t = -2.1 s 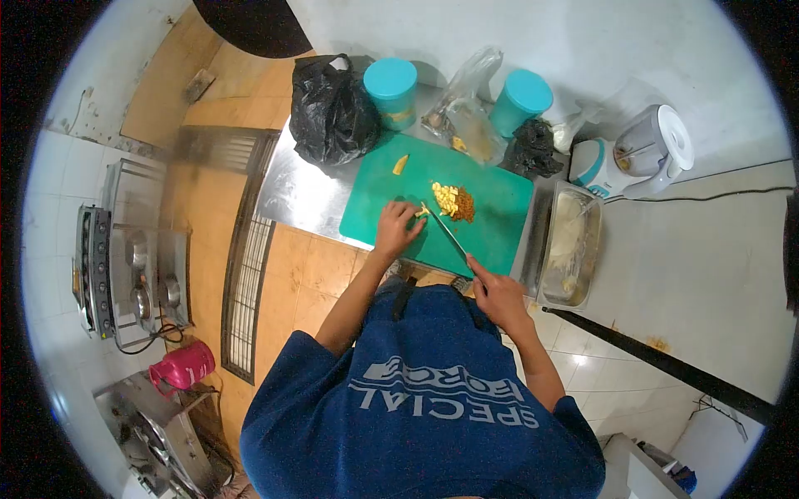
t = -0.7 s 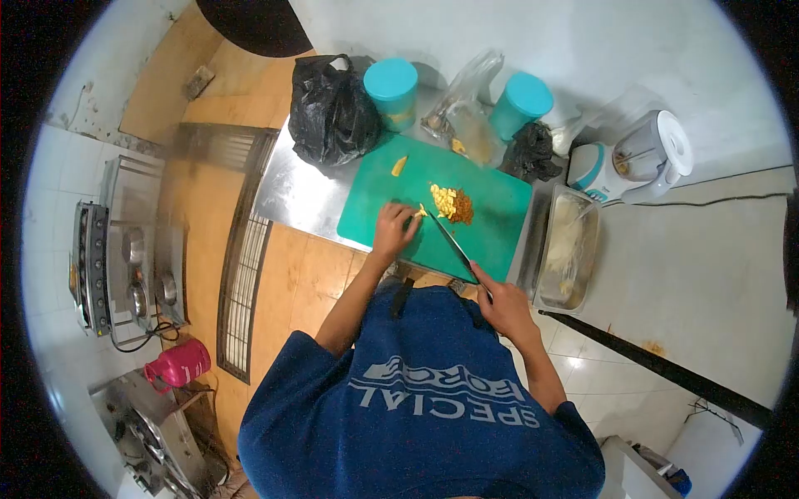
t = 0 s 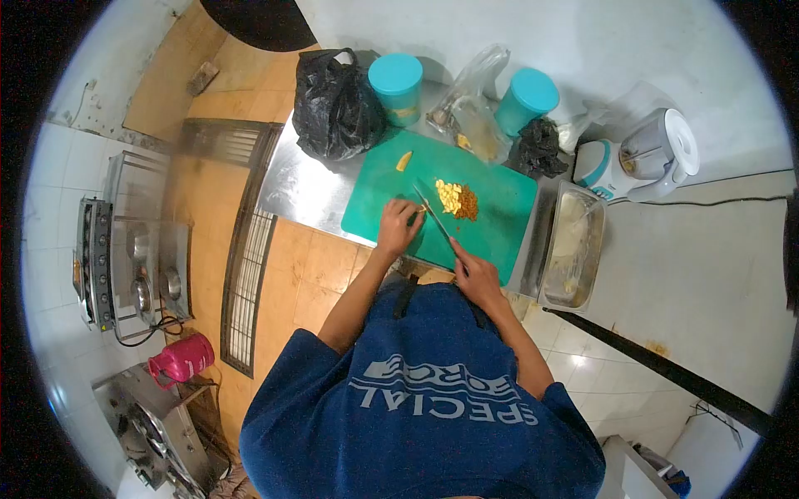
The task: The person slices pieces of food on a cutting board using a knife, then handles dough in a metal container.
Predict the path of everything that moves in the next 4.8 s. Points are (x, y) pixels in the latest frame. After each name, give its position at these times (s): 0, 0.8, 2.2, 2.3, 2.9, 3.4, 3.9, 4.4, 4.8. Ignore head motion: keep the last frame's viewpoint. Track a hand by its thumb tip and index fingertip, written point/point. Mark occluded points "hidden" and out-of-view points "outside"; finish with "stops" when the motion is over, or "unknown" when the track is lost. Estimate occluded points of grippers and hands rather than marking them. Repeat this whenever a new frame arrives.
kitchen knife: (441, 226) (459, 251) (445, 238) (451, 244) (445, 233) (439, 228) (453, 249) (442, 233) (438, 231)
right hand: (457, 264)/(452, 237) (483, 287)/(475, 262) (464, 276)/(458, 251) (472, 282)/(466, 257) (463, 269)/(458, 244) (456, 264)/(450, 238) (476, 284)/(469, 259) (460, 271)/(454, 245) (455, 268)/(451, 243)

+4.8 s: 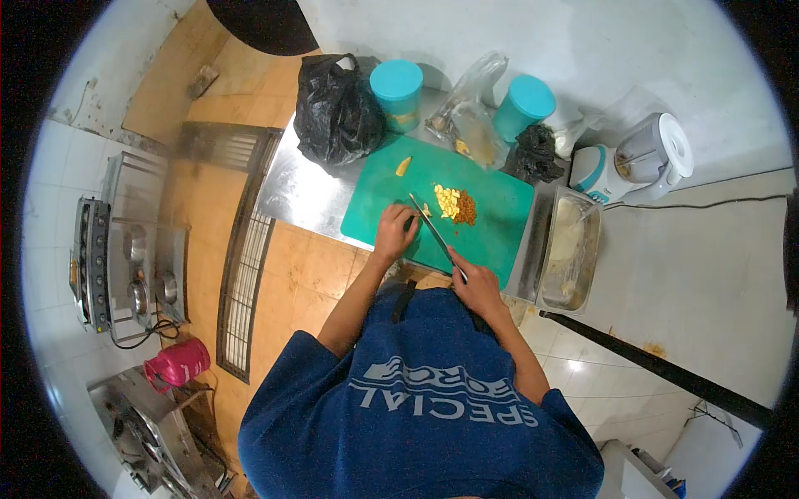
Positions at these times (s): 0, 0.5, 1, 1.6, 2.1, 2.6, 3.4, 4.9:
kitchen knife: (437, 235) (451, 254) (466, 244) (475, 256) (447, 257) (459, 241) (447, 230) (446, 239)
peeled ginger piece: (403, 166) (403, 166) (403, 166) (403, 166) (403, 166) (406, 165) (410, 201) (411, 211)
left hand: (415, 220)/(416, 213) (416, 218)/(415, 214) (444, 243)/(448, 214) (449, 246)/(454, 217) (406, 194)/(403, 170) (405, 172)/(404, 153) (408, 212)/(409, 202) (413, 215)/(416, 207)
right hand: (454, 271)/(449, 246) (471, 288)/(465, 264) (484, 285)/(477, 261) (495, 295)/(486, 277) (470, 287)/(466, 267) (472, 278)/(471, 260) (459, 268)/(459, 246) (462, 270)/(455, 246)

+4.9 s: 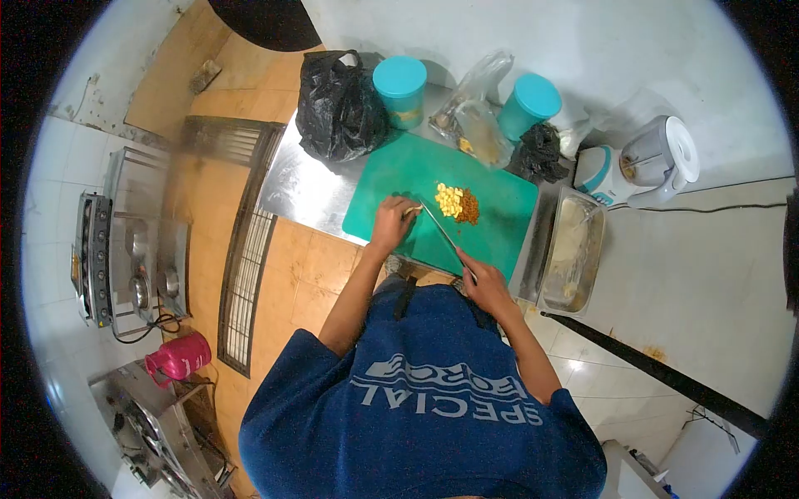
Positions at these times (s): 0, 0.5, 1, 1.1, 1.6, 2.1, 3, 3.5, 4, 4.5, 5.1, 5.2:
kitchen knife: (448, 238) (449, 232) (430, 217) (431, 217) (461, 259) (450, 247) (436, 225) (456, 255) (446, 237) (440, 233) (460, 248) (455, 246)
right hand: (464, 269)/(457, 246) (462, 267)/(459, 240) (444, 250)/(440, 224) (445, 252)/(441, 225) (477, 288)/(470, 265) (464, 282)/(460, 259) (450, 260)/(446, 236) (474, 290)/(469, 265) (460, 273)/(456, 249) (457, 268)/(451, 244) (476, 287)/(472, 264) (471, 281)/(467, 257)

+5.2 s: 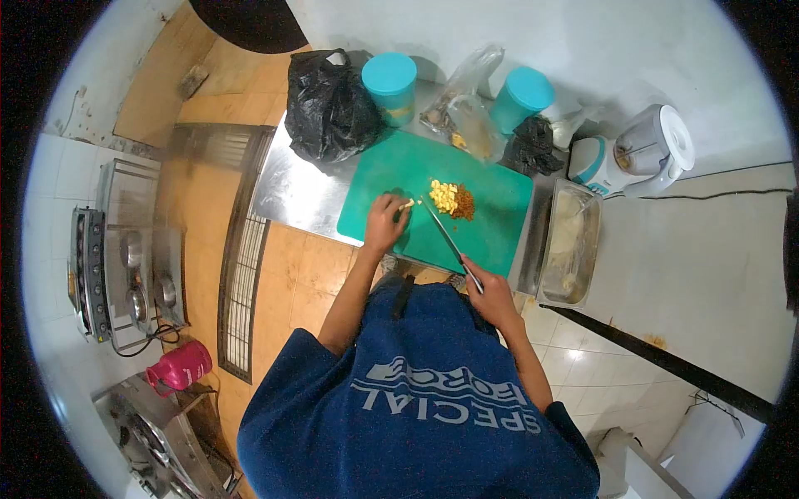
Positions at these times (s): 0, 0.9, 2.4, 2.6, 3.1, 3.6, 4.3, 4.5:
kitchen knife: (452, 243) (440, 227) (438, 226) (440, 231) (450, 244) (434, 226) (452, 242) (440, 234)
right hand: (470, 277)/(465, 254) (456, 263)/(453, 239) (452, 260)/(448, 237) (456, 266)/(452, 242) (467, 283)/(463, 259) (451, 263)/(446, 239) (473, 282)/(467, 259) (460, 272)/(454, 249)

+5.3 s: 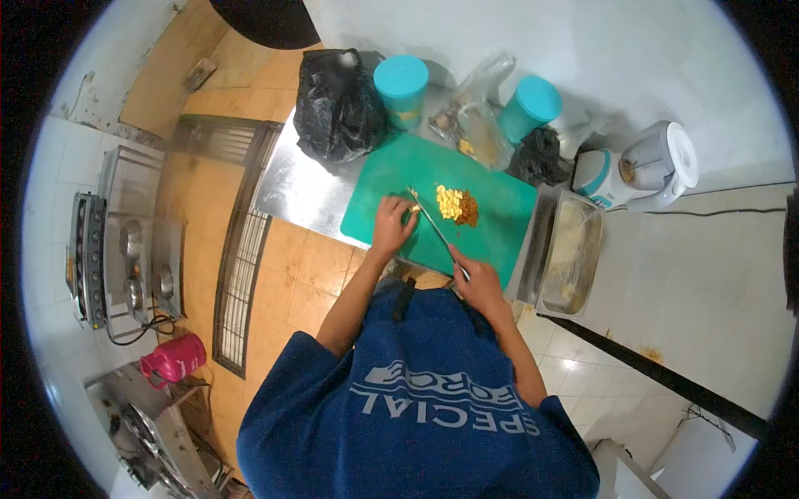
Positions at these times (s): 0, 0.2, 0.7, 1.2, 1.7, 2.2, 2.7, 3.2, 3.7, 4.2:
kitchen knife: (438, 232) (443, 239) (449, 226) (445, 236) (446, 238) (461, 250) (445, 235) (454, 247) (443, 227) (435, 224)
right hand: (456, 267)/(450, 243) (461, 279)/(456, 256) (461, 262)/(458, 240) (459, 273)/(456, 250) (461, 276)/(457, 253) (476, 290)/(472, 266) (460, 272)/(457, 248) (470, 288)/(467, 264) (457, 264)/(455, 241) (448, 254)/(444, 233)

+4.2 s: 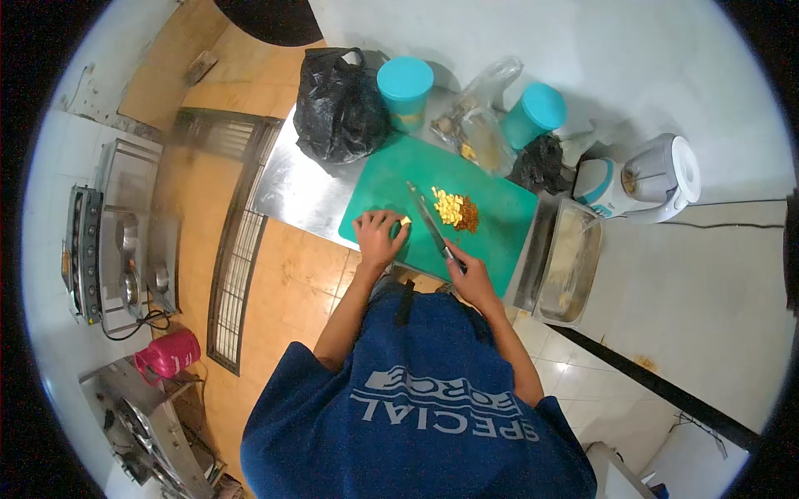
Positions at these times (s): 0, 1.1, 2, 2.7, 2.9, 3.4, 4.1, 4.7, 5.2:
kitchen knife: (434, 230) (443, 234) (443, 236) (456, 256) (454, 249) (456, 248) (449, 251) (462, 260) (452, 250)
peeled ginger piece: (404, 221) (424, 212) stops
left hand: (405, 224)/(399, 217) (425, 216)/(421, 209) (424, 217)/(419, 209) (423, 215)/(419, 208) (422, 216)/(419, 207) (425, 219)/(427, 209) (421, 217)/(418, 209) stops
right hand: (447, 260)/(443, 239) (453, 269)/(452, 245) (457, 272)/(452, 249) (470, 294)/(467, 271) (466, 286)/(464, 262) (471, 291)/(468, 270) (460, 285)/(459, 263) (476, 295)/(473, 276) (463, 281)/(461, 261)

